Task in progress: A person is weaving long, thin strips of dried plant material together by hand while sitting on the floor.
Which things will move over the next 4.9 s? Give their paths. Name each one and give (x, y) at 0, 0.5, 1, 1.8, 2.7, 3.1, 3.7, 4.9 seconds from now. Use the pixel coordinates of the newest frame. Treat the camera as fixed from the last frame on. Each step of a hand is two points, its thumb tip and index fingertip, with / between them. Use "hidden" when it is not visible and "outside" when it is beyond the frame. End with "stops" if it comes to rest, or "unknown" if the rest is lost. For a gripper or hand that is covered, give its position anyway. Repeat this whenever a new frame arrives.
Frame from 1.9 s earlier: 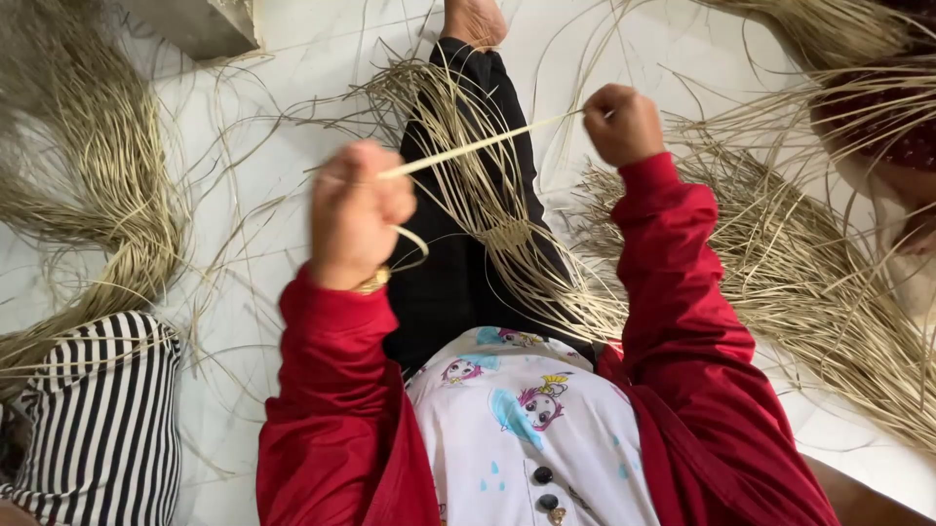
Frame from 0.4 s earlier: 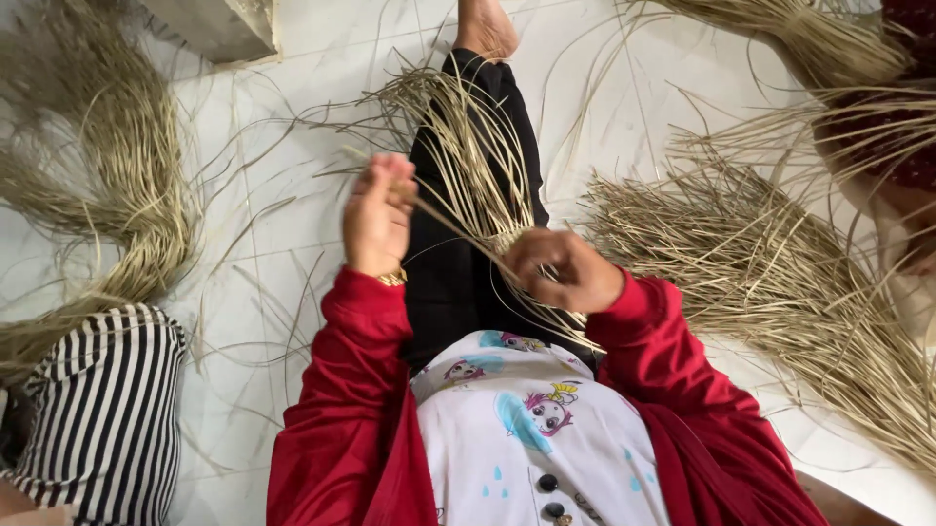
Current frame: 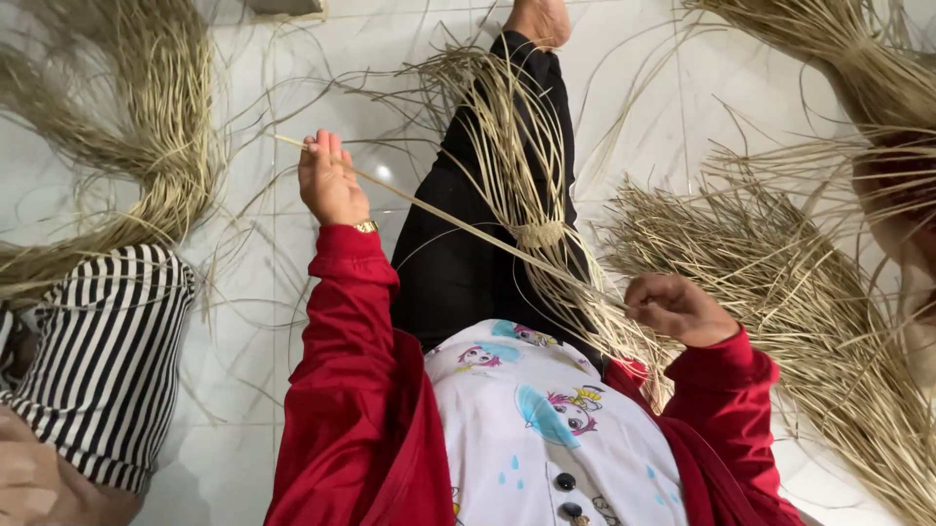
single dried plant strip: (468, 229) (502, 222) (571, 222) (541, 213) (522, 202) (521, 206) hidden hidden
left hand: (308, 140)/(303, 136) (313, 133)/(318, 123) (576, 260)/(583, 266) (526, 221)/(524, 218) (524, 220)/(524, 214) (529, 220)/(523, 215) (526, 221)/(529, 219) (519, 212)/(523, 213)
right hand: (636, 316)/(627, 316) (723, 313)/(722, 317) (589, 167)/(580, 172) (559, 214)/(562, 215) (532, 208)/(524, 201) (526, 213)/(529, 207) (536, 231)/(535, 231) (540, 217)/(541, 205)

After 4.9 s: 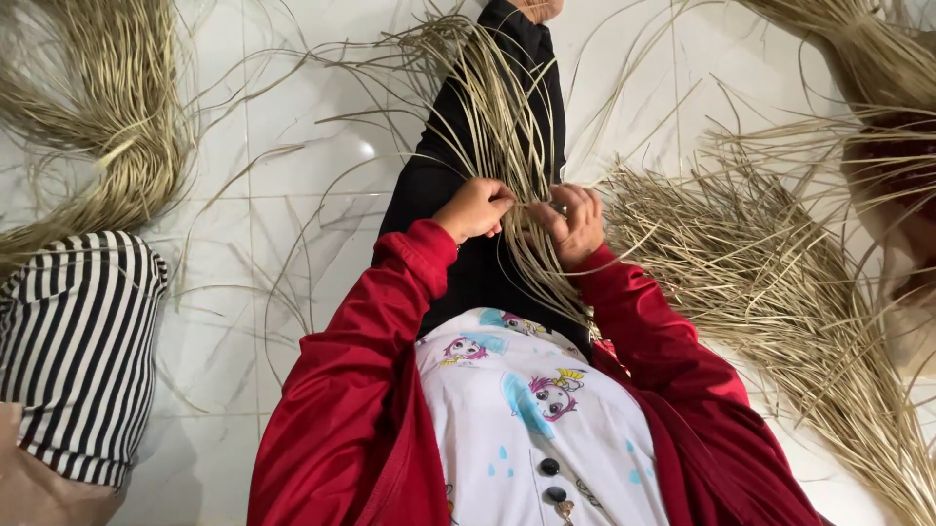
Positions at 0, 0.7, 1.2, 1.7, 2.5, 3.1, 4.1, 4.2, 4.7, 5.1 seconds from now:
left hand: (508, 200)/(512, 201) (514, 195)/(516, 201) (522, 204)/(522, 207) (524, 202)/(521, 206) (526, 207)/(528, 207) stops
right hand: (530, 206)/(532, 194) (513, 217)/(518, 196) (526, 203)/(530, 199) (527, 201)/(532, 196) (535, 207)/(533, 199) (526, 228)/(526, 227) (543, 204)/(543, 204) (543, 202)/(542, 203) (534, 210)/(539, 197) (542, 220)/(543, 216)

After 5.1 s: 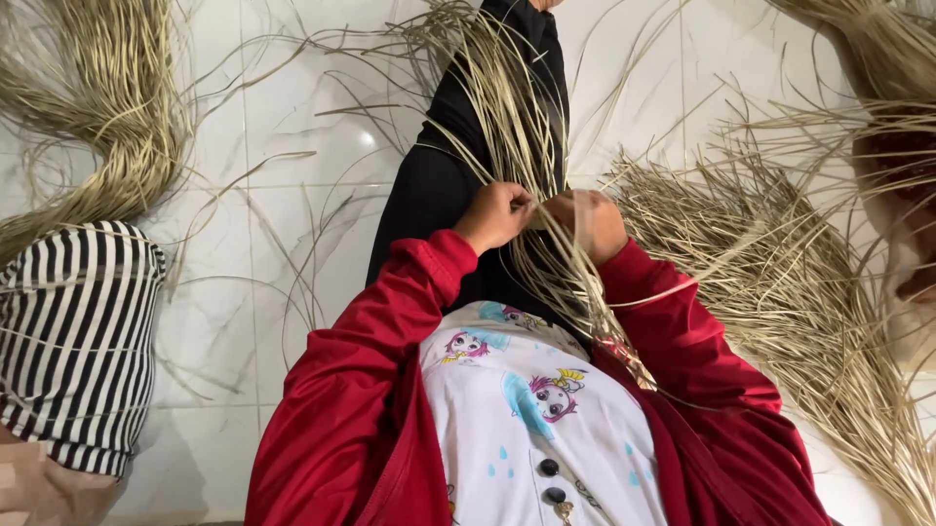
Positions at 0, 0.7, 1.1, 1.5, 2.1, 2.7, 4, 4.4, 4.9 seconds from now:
left hand: (532, 207)/(534, 206) (529, 214)/(540, 208) (534, 219)/(539, 212) (542, 210)/(539, 198) (545, 211)/(543, 206) (552, 214)/(547, 209) (554, 207)/(551, 204) (557, 195)/(549, 198) (557, 195)/(554, 187)
right hand: (546, 213)/(547, 209) (548, 198)/(550, 186) (551, 200)/(553, 194) (551, 204)/(552, 192) (556, 207)/(553, 197) (563, 210)/(563, 204) (567, 213)/(571, 210) (571, 218)/(570, 220) (522, 247)/(528, 223)

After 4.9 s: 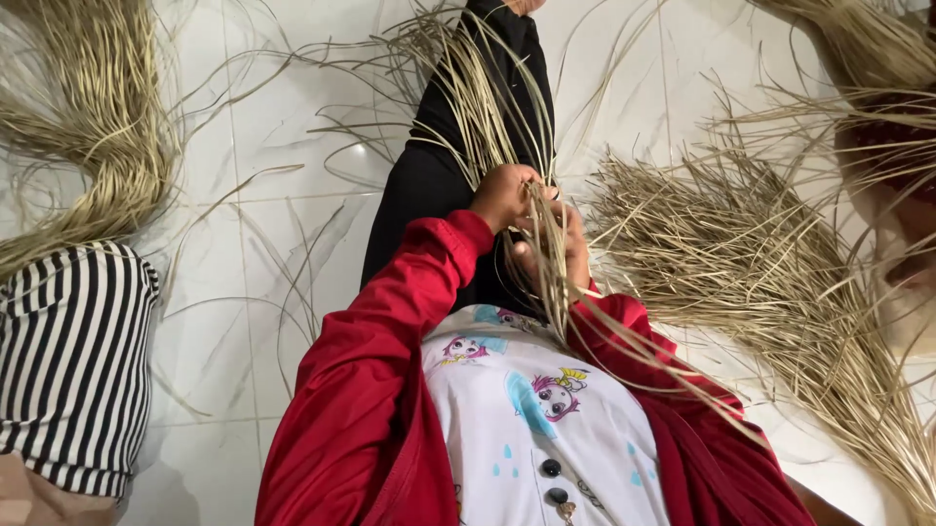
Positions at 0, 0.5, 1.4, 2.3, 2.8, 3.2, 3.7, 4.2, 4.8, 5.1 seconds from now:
partly woven bundle of dried strips: (532, 202) (526, 233) (541, 226) (535, 222) stops
single dried plant strip: hidden hidden hidden hidden (550, 176) (539, 212) (542, 200) (375, 89) (541, 132) (500, 98)
left hand: (544, 199)/(541, 191) (516, 126)/(508, 126) (526, 214)/(521, 220) (484, 183)/(488, 175) (543, 177)/(520, 158) (547, 202)/(527, 218) (535, 209)/(525, 240) (94, 157)/(113, 166) (508, 133)/(502, 151) (151, 72)/(183, 94)
right hand: (512, 252)/(517, 228) (592, 342)/(592, 368) (711, 222)/(726, 247) (630, 171)/(625, 168) (554, 179)/(561, 176) (537, 215)/(548, 215) (549, 183)/(542, 183) (642, 103)/(634, 103) (589, 129)/(579, 130) (697, 112)/(688, 113)

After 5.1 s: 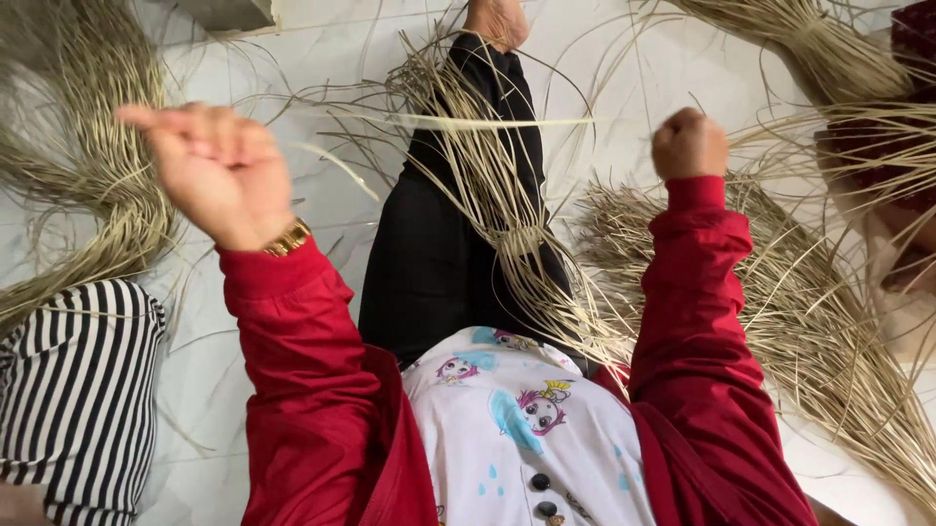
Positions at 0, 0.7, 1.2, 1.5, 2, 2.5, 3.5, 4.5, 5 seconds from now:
partly woven bundle of dried strips: (519, 240) (519, 240) (519, 240) (519, 240) (519, 240) (519, 240) (519, 240) (503, 231) (499, 232)
single dried plant strip: (475, 124) (470, 171) (440, 192) (451, 193) (488, 210) (521, 225) (521, 214) (495, 214) hidden
left hand: (146, 116)/(175, 135) (383, 122)/(395, 115) (277, 130)/(274, 127) (276, 135)/(277, 125) (441, 156)/(456, 155) (507, 230)/(498, 231) (488, 225)/(488, 221) (496, 225)/(494, 224) (502, 225)/(500, 228)
right hand: (670, 129)/(662, 130) (534, 210)/(526, 221) (608, 257)/(599, 266) (629, 257)/(626, 258) (775, 149)/(728, 145) (533, 231)/(535, 226) (615, 199)/(624, 197) (494, 214)/(500, 213) (503, 217)/(502, 227)

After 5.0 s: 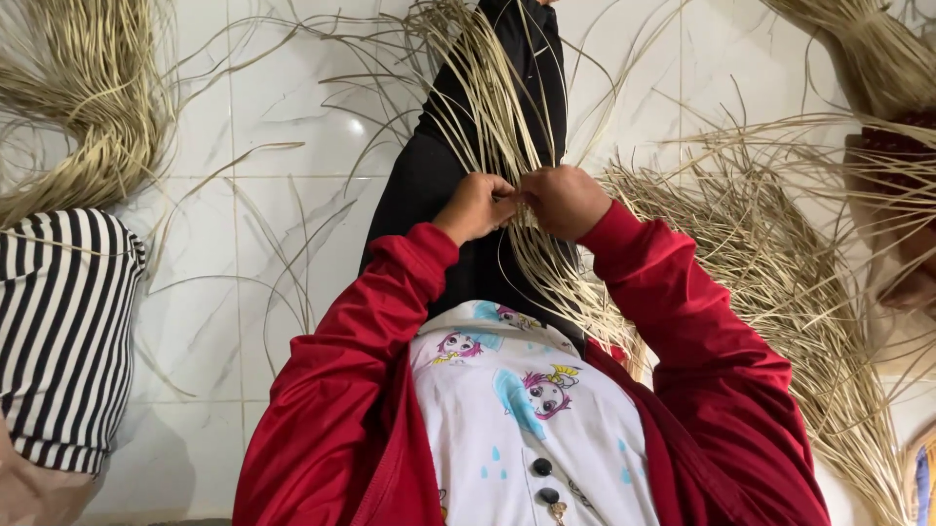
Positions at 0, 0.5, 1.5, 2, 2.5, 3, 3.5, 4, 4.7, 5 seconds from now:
partly woven bundle of dried strips: (524, 210) (526, 212) (530, 210) (526, 210) (535, 212) (539, 218) (539, 219) (539, 217) (541, 224) (542, 225)
left hand: (520, 201)/(517, 203) (515, 198)/(515, 201) (511, 193)/(512, 197) (512, 189)/(513, 196) (525, 201)/(526, 200) (525, 203)/(527, 208) (524, 210)/(524, 212) (531, 207)/(532, 210) (528, 215)/(539, 214) (537, 219)/(538, 218)
right hand: (525, 193)/(522, 204) (538, 221)/(537, 215) (523, 202)/(527, 195) (518, 205)/(521, 206) (535, 194)/(531, 186) (534, 199)/(530, 191) (534, 218)/(539, 214) (543, 205)/(538, 199) (541, 215)/(543, 205) (546, 217)/(549, 210)

